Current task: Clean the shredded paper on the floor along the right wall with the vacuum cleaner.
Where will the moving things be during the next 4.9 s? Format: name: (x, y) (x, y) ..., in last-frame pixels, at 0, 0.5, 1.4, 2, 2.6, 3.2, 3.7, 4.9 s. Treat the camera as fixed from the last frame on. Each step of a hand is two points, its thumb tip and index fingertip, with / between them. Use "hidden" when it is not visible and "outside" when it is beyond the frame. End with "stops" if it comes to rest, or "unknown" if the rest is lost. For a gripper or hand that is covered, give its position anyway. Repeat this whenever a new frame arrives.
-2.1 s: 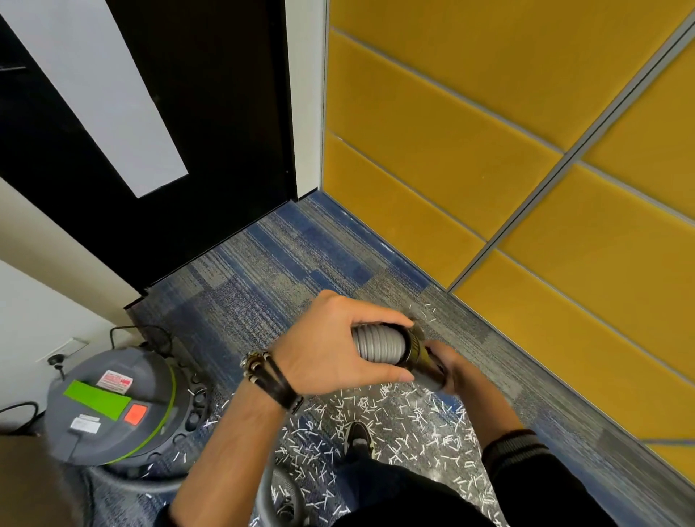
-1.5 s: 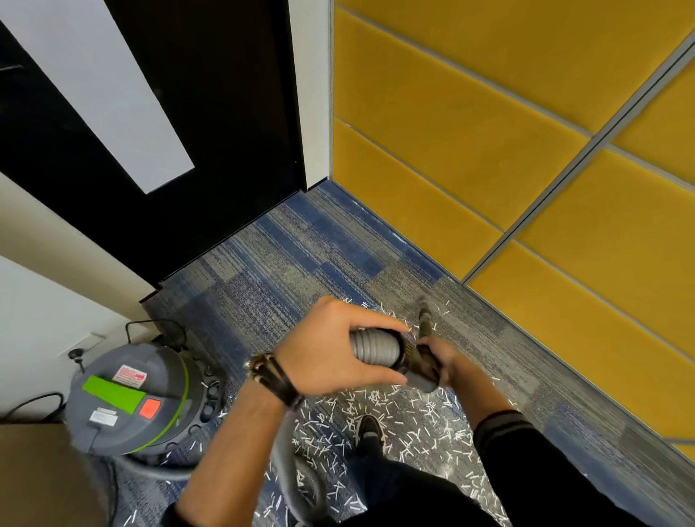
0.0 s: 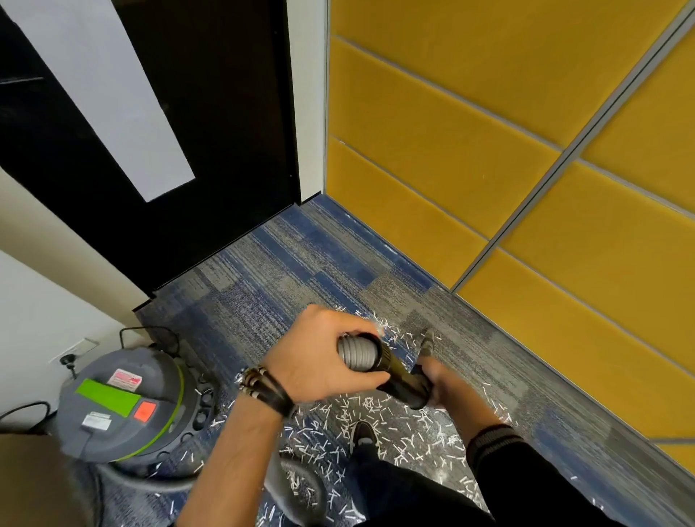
black vacuum wand with grey hose: (404, 380) (394, 401) (342, 450) (343, 436) (330, 448) (334, 450) (322, 446) (323, 461)
left hand: (387, 371)/(382, 345) (365, 405)/(356, 366) (309, 479)/(288, 444) (318, 484)/(308, 439) (288, 505)/(285, 449) outside/(292, 468) (285, 508)/(278, 454) outside/(265, 478)
right hand: (418, 367)/(412, 376) (415, 375)/(411, 386) (361, 414)/(361, 421) (354, 396)/(347, 409) (350, 399)/(348, 415) (349, 400)/(342, 413) (342, 399)/(336, 411) (341, 412)/(339, 422)

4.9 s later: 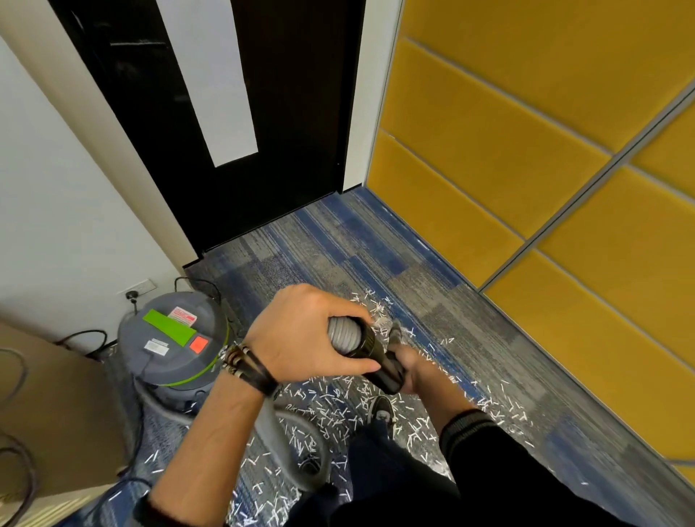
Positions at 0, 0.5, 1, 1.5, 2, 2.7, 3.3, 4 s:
black vacuum wand with grey hose: (384, 367) (416, 340) (388, 356) (413, 349) (380, 366) (367, 383) (357, 388) (364, 387)
left hand: (382, 361)/(372, 329) (412, 342)/(399, 312) (385, 351)/(374, 323) (403, 348)/(392, 320) (365, 367)/(359, 333) (346, 385)/(340, 346) (330, 385)/(323, 352) (344, 384)/(339, 350)
right hand: (387, 351)/(382, 363) (414, 339)/(411, 347) (396, 338)/(391, 350) (422, 337)/(420, 343) (391, 348)/(386, 360) (380, 362)/(375, 375) (376, 367)/(371, 379) (369, 362)/(362, 374)

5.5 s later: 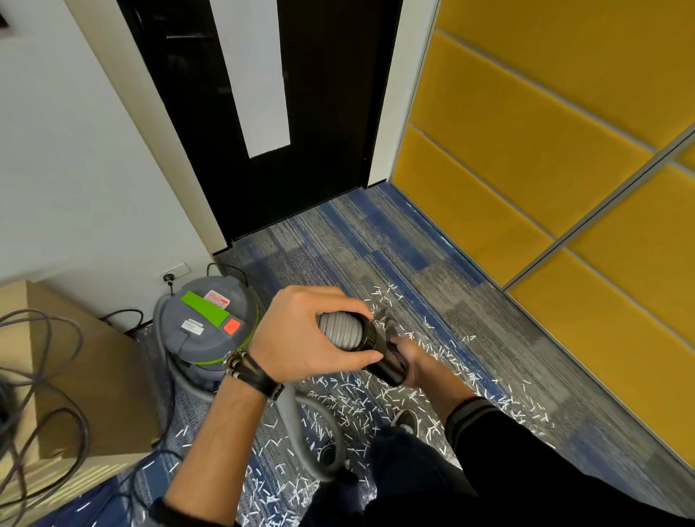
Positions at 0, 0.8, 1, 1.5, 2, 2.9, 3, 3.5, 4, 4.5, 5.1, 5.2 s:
black vacuum wand with grey hose: (387, 362) (432, 379) (440, 390) (461, 408) (483, 389) (535, 428) (534, 425) (518, 444) (447, 441) (342, 435) (359, 323) (358, 310)
left hand: (379, 354)/(371, 323) (429, 362)/(418, 335) (449, 375)/(434, 349) (502, 395)/(481, 360) (522, 411)/(499, 370) (592, 437)/(549, 406) (602, 434)/(558, 401) (589, 453)/(551, 420) (493, 459)/(458, 420) (310, 452)/(299, 414) (331, 308)/(325, 287) (336, 290)/(328, 272)
right hand: (387, 342)/(382, 355) (439, 359)/(433, 372) (450, 373)/(444, 382) (455, 376)/(441, 391) (468, 353)/(463, 364) (526, 402)/(524, 411) (519, 393)/(514, 401) (505, 407)/(498, 416) (444, 397)/(428, 409) (372, 392)/(361, 406) (383, 306)/(379, 319) (380, 298)/(375, 306)

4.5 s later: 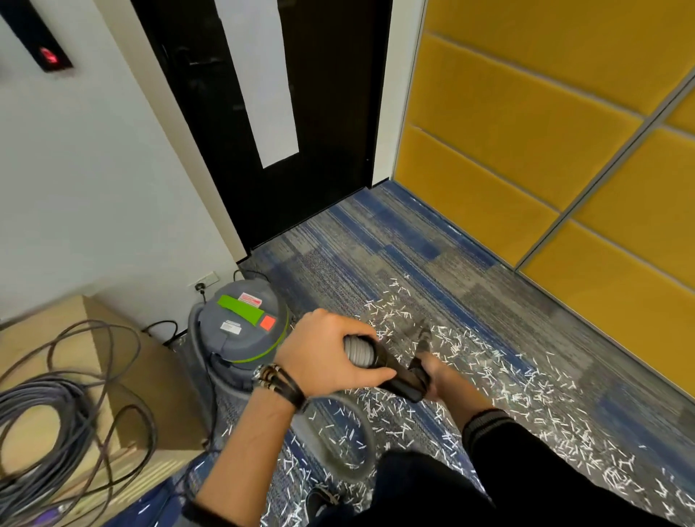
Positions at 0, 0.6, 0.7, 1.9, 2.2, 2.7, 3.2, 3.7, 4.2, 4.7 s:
black vacuum wand with grey hose: (403, 380) (402, 288) (399, 277) (392, 280) (384, 283) (391, 313) (376, 320) (379, 301) (357, 316) (344, 342)
left hand: (397, 366)/(378, 346) (390, 261)/(378, 249) (390, 249)/(377, 239) (387, 235)/(377, 226) (385, 251)/(373, 245) (386, 281)/(373, 272) (365, 283)/(356, 267) (367, 270)/(356, 261) (345, 285)/(336, 273) (325, 320)/(317, 308)
right hand: (416, 355)/(408, 369) (415, 278)/(413, 291) (411, 272)/(408, 280) (400, 280)/(392, 292) (384, 283)/(377, 292) (402, 305)/(392, 316) (388, 311)/(379, 323) (394, 291)/(387, 304) (362, 305)/(357, 315) (358, 325)/(354, 335)

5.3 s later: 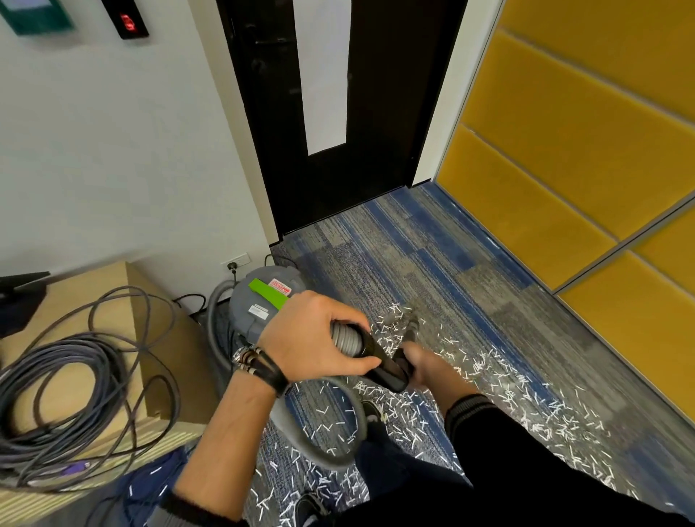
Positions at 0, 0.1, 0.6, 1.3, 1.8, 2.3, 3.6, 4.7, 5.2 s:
black vacuum wand with grey hose: (388, 369) (384, 369) (376, 373) (377, 391) (372, 402) (376, 377) (363, 447) (473, 479) (529, 485)
left hand: (381, 355)/(370, 337) (380, 356)/(372, 335) (366, 361)/(359, 337) (357, 377)/(350, 353) (347, 399)/(340, 369) (353, 368)/(346, 346) (332, 491)/(327, 448) outside/(494, 492) outside/(568, 500)
right hand: (397, 346)/(392, 358) (391, 349)/(387, 359) (382, 350)/(376, 363) (396, 370)/(388, 382) (384, 375)/(379, 384) (385, 358)/(384, 366) (373, 403)/(369, 415) (435, 430)/(433, 432) (490, 430)/(498, 437)

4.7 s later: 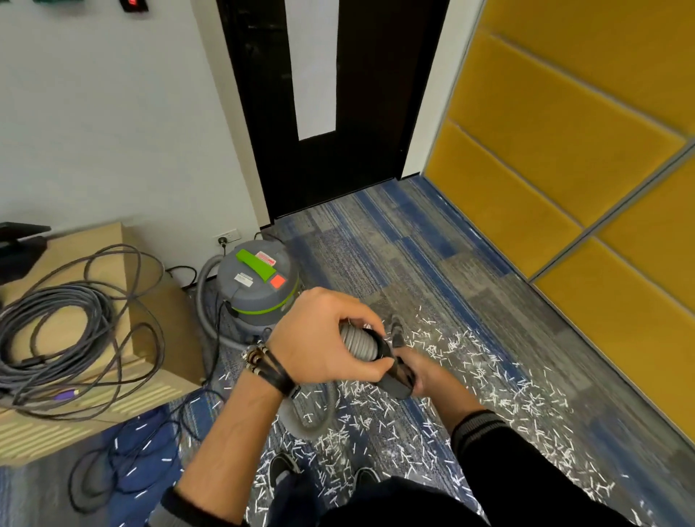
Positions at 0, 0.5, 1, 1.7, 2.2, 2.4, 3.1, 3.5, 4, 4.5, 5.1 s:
black vacuum wand with grey hose: (397, 375) (447, 386) (447, 383) (442, 394) (454, 421) (453, 422) (459, 449) (451, 472) (456, 498) (455, 506) (462, 484)
left hand: (390, 356)/(384, 338) (459, 380)/(452, 361) (462, 371)/(449, 352) (469, 378)/(451, 363) (479, 399)/(463, 387) (496, 403)/(474, 389) (487, 445)/(470, 431) (486, 497)/(466, 482) outside/(465, 516) outside/(443, 514) outside/(439, 497)
right hand: (383, 359)/(383, 364) (433, 363)/(438, 367) (445, 353)/(445, 367) (434, 361)/(426, 371) (456, 385)/(446, 395) (444, 380)/(431, 390) (445, 397)/(439, 410) (439, 410)/(433, 422) (444, 428)/(441, 443) (456, 440)/(452, 458) (451, 417)/(450, 429)

